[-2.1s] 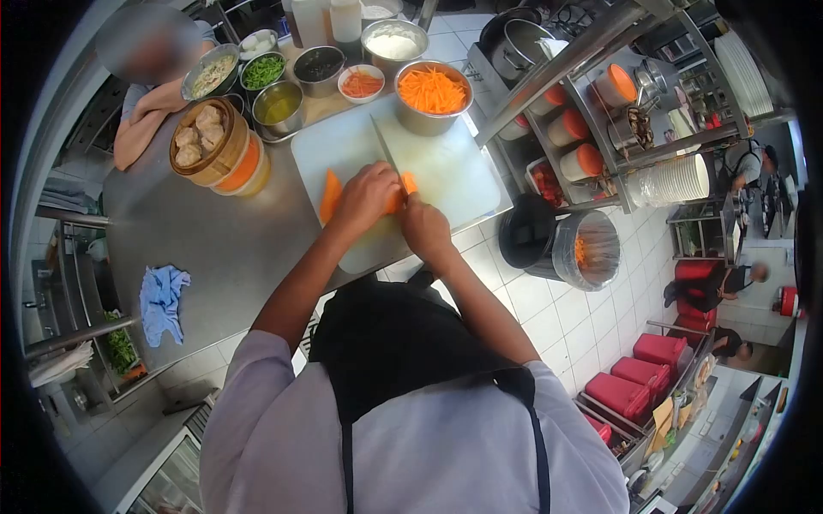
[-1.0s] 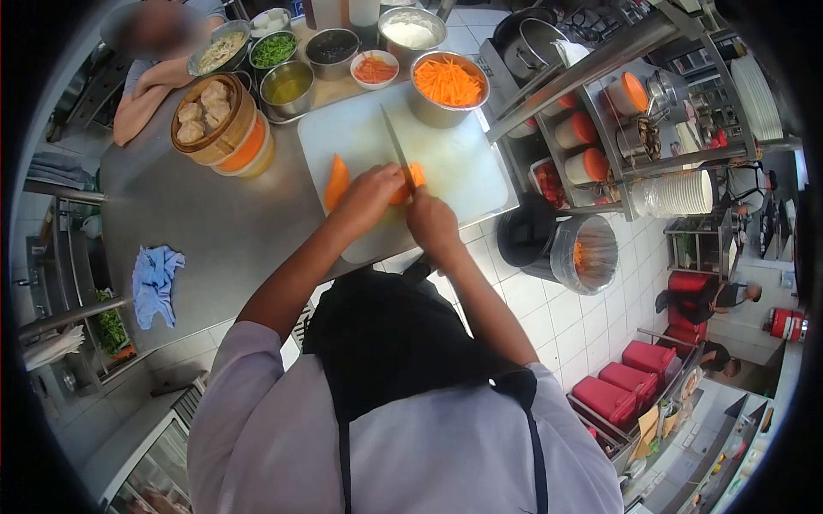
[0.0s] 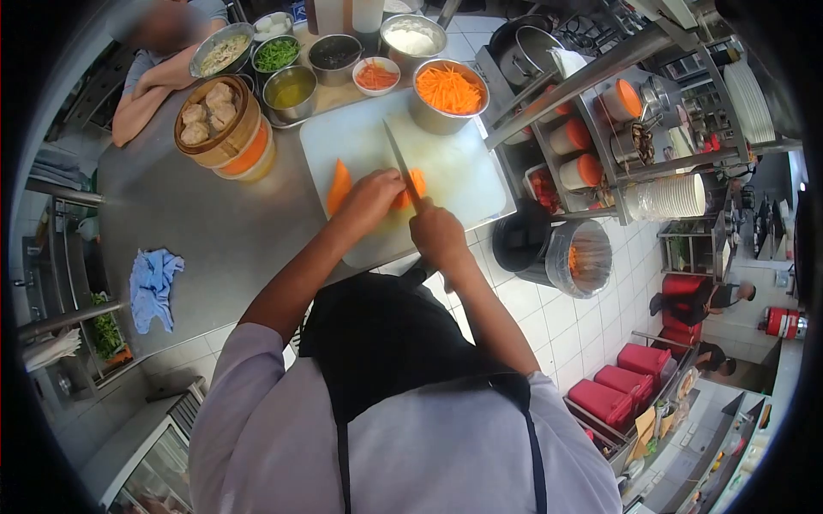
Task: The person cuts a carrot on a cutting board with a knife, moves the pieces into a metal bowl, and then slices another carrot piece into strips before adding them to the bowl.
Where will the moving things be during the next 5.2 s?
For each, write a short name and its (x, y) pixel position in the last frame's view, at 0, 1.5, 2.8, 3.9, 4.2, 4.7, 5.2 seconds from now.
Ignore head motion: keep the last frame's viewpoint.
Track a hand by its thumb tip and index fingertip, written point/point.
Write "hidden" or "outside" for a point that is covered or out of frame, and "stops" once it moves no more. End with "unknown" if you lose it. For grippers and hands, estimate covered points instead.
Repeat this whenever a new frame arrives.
kitchen knife with yellow handle: (408, 177) (402, 179) (398, 182) (395, 179) (394, 181) (388, 174) (391, 184)
left hand: (393, 196)/(400, 192) (389, 195)/(395, 196) (384, 197)/(389, 197) (384, 200)/(387, 200) (381, 200)/(385, 200) stops
right hand: (419, 217)/(424, 213) (412, 218)/(418, 215) (407, 218)/(414, 215) (403, 214)/(410, 213) (402, 216)/(409, 213) (396, 213)/(403, 210) (396, 219)/(404, 216)

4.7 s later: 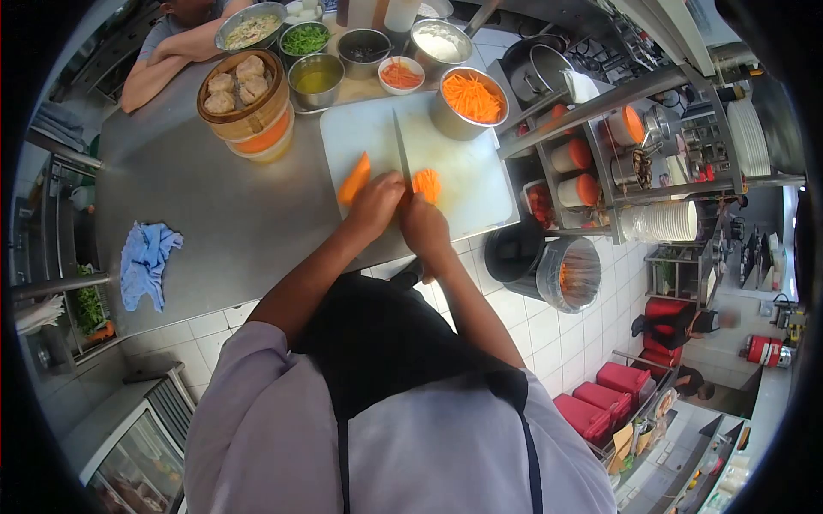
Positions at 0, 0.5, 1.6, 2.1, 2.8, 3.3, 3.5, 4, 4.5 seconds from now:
kitchen knife with yellow handle: (406, 172) (408, 182) (401, 170) (404, 177) (409, 172) (411, 211) (417, 215) (445, 194) (483, 229)
bunch of julienned carrot strips: (424, 186) (424, 187) (423, 187) (424, 187) (428, 186) (427, 192) (427, 192) (447, 182) (452, 183)
left hand: (397, 193)/(398, 194) (393, 195)/(396, 194) (392, 200)/(396, 196) (393, 199)/(394, 199) (392, 199)/(400, 194) (368, 190)/(372, 173) (349, 190)/(348, 170) (438, 221)/(464, 207) (437, 208)/(456, 186)
right hand: (411, 211)/(417, 209) (410, 217)/(418, 214) (405, 212)/(414, 209) (410, 213)/(418, 211) (414, 206)/(422, 206) (426, 246)/(434, 244) (437, 248)/(444, 247) (466, 234)/(481, 229) (499, 254)/(512, 249)

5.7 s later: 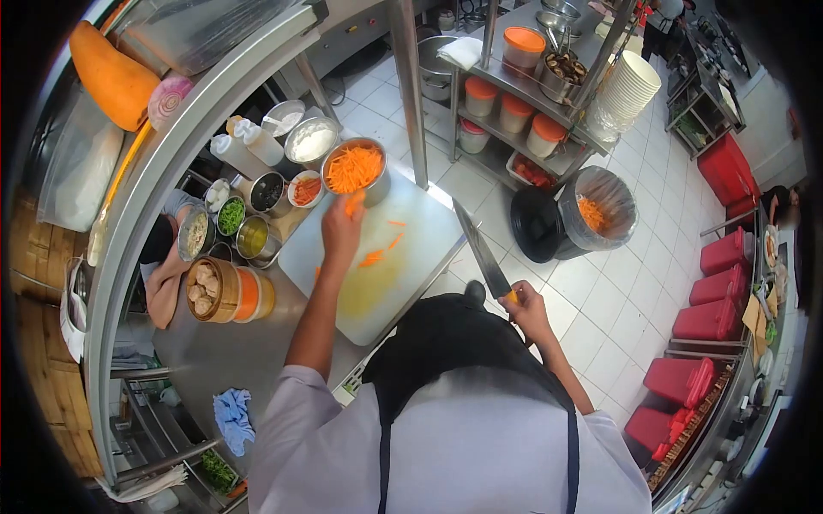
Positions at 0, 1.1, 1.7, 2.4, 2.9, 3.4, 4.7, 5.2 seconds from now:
kitchen knife with yellow handle: (489, 266) (453, 247) (422, 275) (412, 208) (461, 231) (412, 275) stops
bunch of julienned carrot strips: (354, 202) (353, 168) (353, 168) (349, 162) (351, 162) hidden hidden hidden
tapered carrot piece: (319, 274) (319, 274) (319, 274) (319, 274) (319, 274) (319, 274) (373, 274) (365, 281)
left hand: (361, 204)/(352, 205) (357, 245)/(348, 236) (372, 256)/(370, 247) (355, 197)/(373, 164) (340, 181)/(341, 151) outside/(570, 504) (385, 275)/(366, 262) (368, 284)/(353, 268)
right hand: (500, 301)/(510, 296) (474, 264)/(474, 266) (452, 285)/(453, 288) (424, 220)/(428, 221) (489, 255)/(484, 250) (440, 300)/(443, 286) stops

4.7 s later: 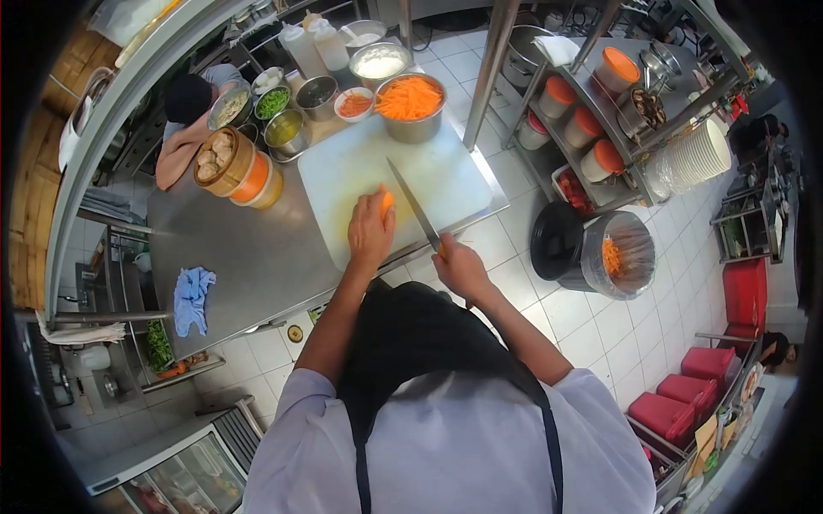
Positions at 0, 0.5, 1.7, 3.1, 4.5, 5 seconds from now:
kitchen knife with yellow handle: (423, 221) (423, 221) hidden (384, 211) (391, 195) (444, 238)
tapered carrot piece: (385, 204) (374, 208) (374, 209) (371, 205) (369, 205) (354, 200)
left hand: (395, 211)/(383, 190) (375, 212)/(368, 191) (375, 207)/(362, 196) (374, 204)/(363, 196) (375, 206)/(360, 194) (369, 213)/(348, 185)
right hand: (436, 255)/(444, 242) (435, 258)/(445, 245) (420, 288)/(423, 282) (401, 246)/(406, 238) (405, 233)/(413, 227) (454, 279)/(463, 274)

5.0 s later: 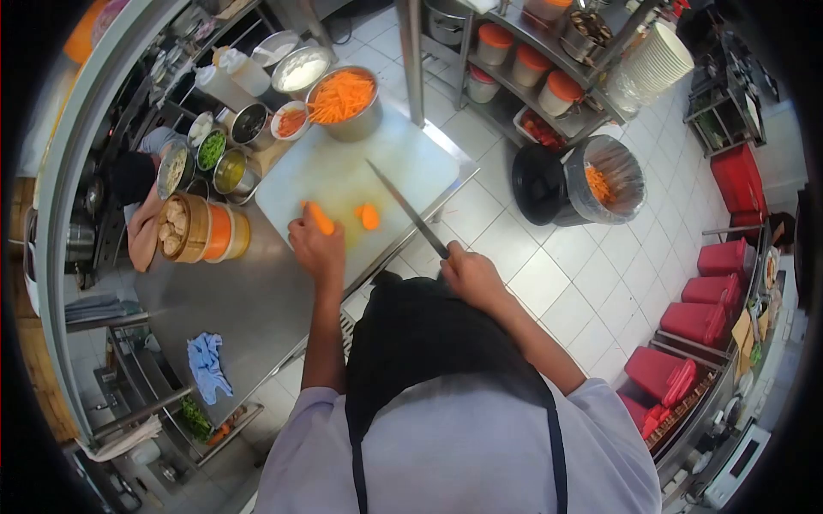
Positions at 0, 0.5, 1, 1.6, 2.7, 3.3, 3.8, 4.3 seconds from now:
kitchen knife with yellow handle: (422, 226) (454, 228) (487, 231) (492, 237) (481, 240) (494, 245) stops
stack of flat carrot slices: (368, 216) (365, 212) (364, 213) (366, 213) (368, 209) (373, 206) (372, 205) (370, 187)
left hand: (339, 226)/(309, 206) (369, 221)/(363, 199) (371, 225)/(360, 208) (373, 224)/(362, 214) (372, 215)/(363, 209) (376, 213)/(367, 211) (374, 214)/(367, 208) (371, 192)/(371, 183)
right hand: (446, 264)/(453, 256) (475, 274)/(481, 259) (499, 277)/(506, 266) (503, 282)/(509, 269) (494, 283)/(499, 275) (504, 287)/(509, 277) stops

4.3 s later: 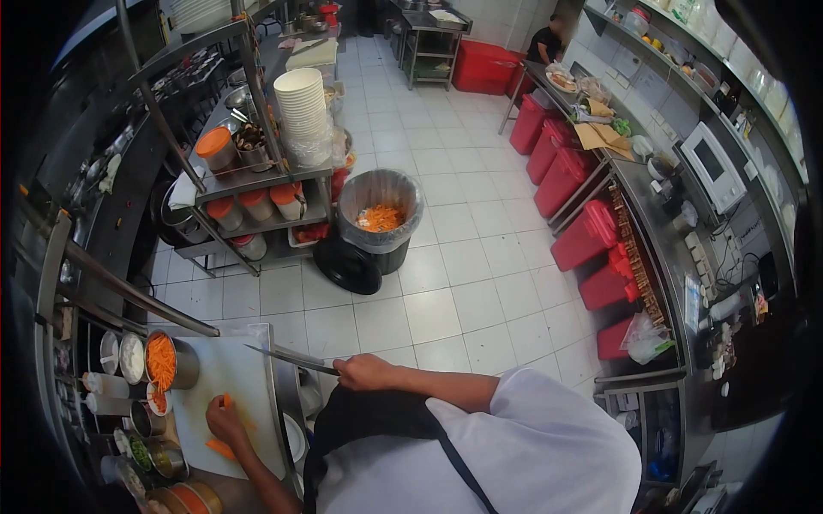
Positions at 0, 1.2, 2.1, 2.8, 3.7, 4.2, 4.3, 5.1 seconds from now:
kitchen knife with yellow handle: (309, 365) (309, 365) (254, 402) (242, 404) (222, 404) stops
left hand: (229, 404)/(223, 399) (240, 396)/(228, 394) (240, 409)/(236, 405) (236, 409)/(238, 411) (235, 411)/(235, 412) (234, 414)/(236, 412) stops
right hand: (345, 379)/(344, 370) (344, 378)/(343, 370) (285, 406)/(283, 397) (273, 409)/(270, 401) (254, 407)/(254, 403) (254, 410)/(252, 403) stops

